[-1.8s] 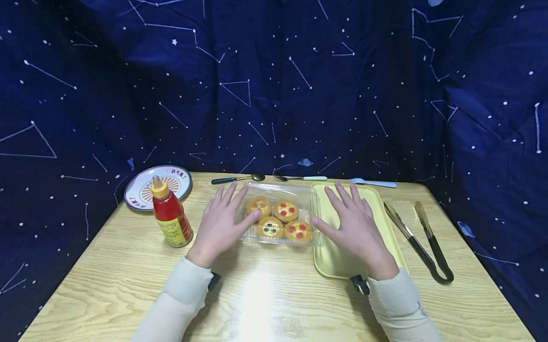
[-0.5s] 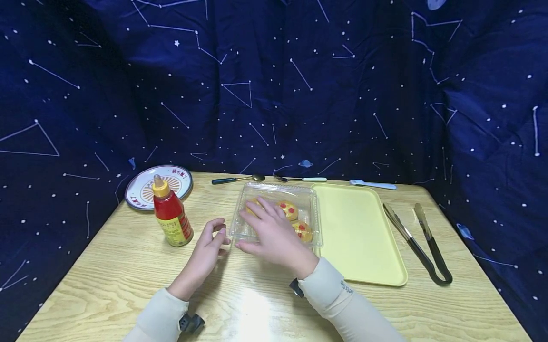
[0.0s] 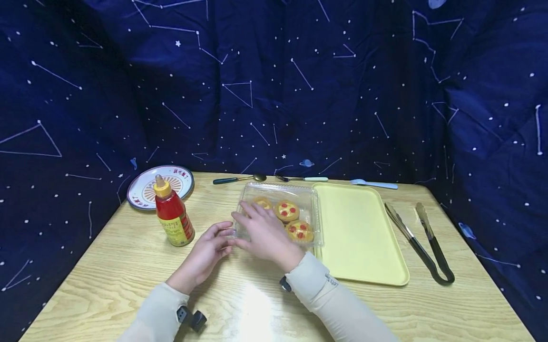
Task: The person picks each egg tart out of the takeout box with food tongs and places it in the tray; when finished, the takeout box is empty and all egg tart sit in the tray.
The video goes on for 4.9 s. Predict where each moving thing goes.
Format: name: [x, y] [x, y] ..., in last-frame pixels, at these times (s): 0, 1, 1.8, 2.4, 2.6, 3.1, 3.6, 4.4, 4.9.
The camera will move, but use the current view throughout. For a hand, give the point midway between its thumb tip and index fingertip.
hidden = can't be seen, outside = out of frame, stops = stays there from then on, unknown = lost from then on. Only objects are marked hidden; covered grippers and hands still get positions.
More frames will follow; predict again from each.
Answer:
right hand: [238, 227] [242, 227] [254, 218] [274, 220] [281, 220] [294, 222] [304, 222] [306, 217] [307, 199]

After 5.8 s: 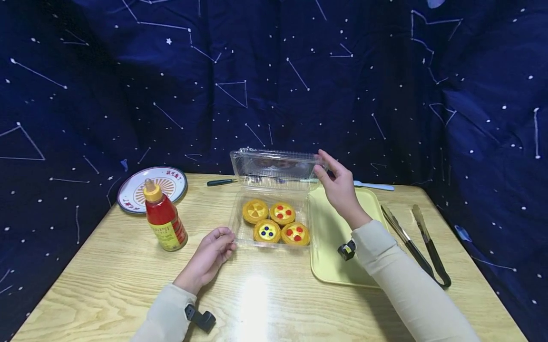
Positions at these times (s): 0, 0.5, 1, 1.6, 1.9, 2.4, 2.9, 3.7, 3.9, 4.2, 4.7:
right hand: [323, 159] [321, 164] [317, 175] [318, 179] [322, 181] [333, 190] [355, 203] [411, 223] [422, 224] [428, 229] [424, 233]

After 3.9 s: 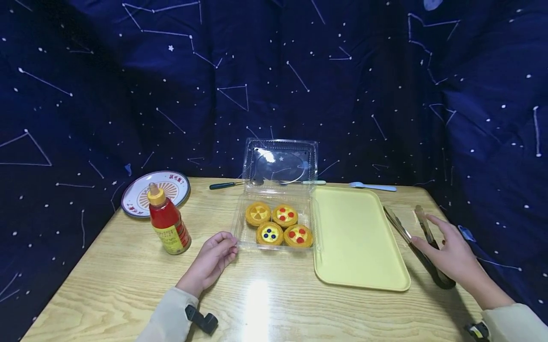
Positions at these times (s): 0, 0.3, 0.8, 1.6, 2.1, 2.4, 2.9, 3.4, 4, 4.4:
metal food tongs with black handles: [422, 247] [422, 247] [422, 247] [422, 246] [428, 242] [429, 237] [420, 235] [398, 227] [362, 224] [337, 223]
right hand: [425, 224] [431, 229] [427, 232] [424, 234] [431, 232] [431, 231] [423, 224] [399, 218] [362, 214] [336, 216]

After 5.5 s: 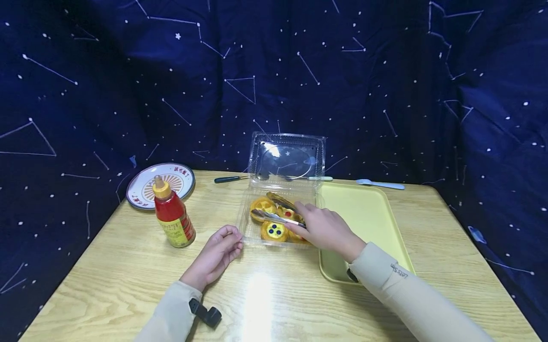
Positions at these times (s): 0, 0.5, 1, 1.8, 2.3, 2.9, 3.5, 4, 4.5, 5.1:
metal food tongs with black handles: [300, 225] [298, 225] [295, 225] [290, 226] [292, 224] [300, 219] [324, 217] [356, 216] [373, 217] [370, 216]
egg tart with yellow fruit topping: [263, 209] [263, 209] [263, 209] [261, 208] [261, 206] [266, 199] [289, 194] [320, 191] [340, 194] [339, 196]
right hand: [296, 217] [295, 216] [293, 216] [288, 220] [290, 215] [295, 211] [319, 209] [351, 208] [369, 212] [366, 211]

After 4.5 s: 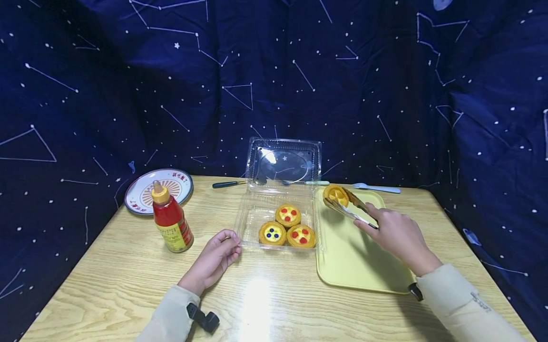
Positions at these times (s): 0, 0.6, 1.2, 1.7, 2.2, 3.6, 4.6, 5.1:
metal food tongs with black handles: [369, 219] [366, 218] [364, 218] [370, 218] [364, 219] [331, 226] [324, 225] [321, 225]
right hand: [365, 215] [362, 214] [361, 211] [367, 211] [363, 211] [325, 220] [318, 222] [314, 223]

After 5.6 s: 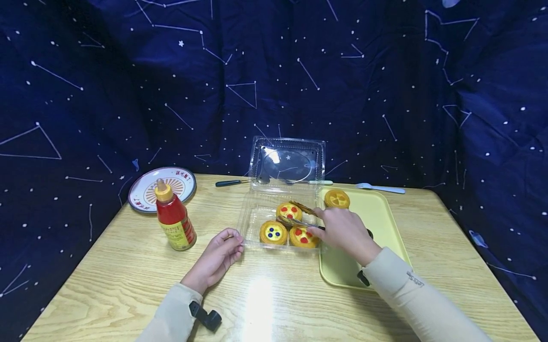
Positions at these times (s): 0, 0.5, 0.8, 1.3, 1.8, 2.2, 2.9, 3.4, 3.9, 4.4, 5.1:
metal food tongs with black handles: [323, 223] [331, 222] [337, 222] [357, 222] [381, 222] [397, 222] [399, 221] [397, 221] [403, 221] [392, 221] [369, 235]
egg tart with red berries: [289, 213] [294, 209] [299, 207] [319, 202] [343, 201] [361, 201] [367, 202] stops
right hand: [316, 220] [322, 219] [329, 218] [348, 216] [372, 216] [388, 215] [393, 213] [391, 216] [396, 214] [388, 213] [365, 226]

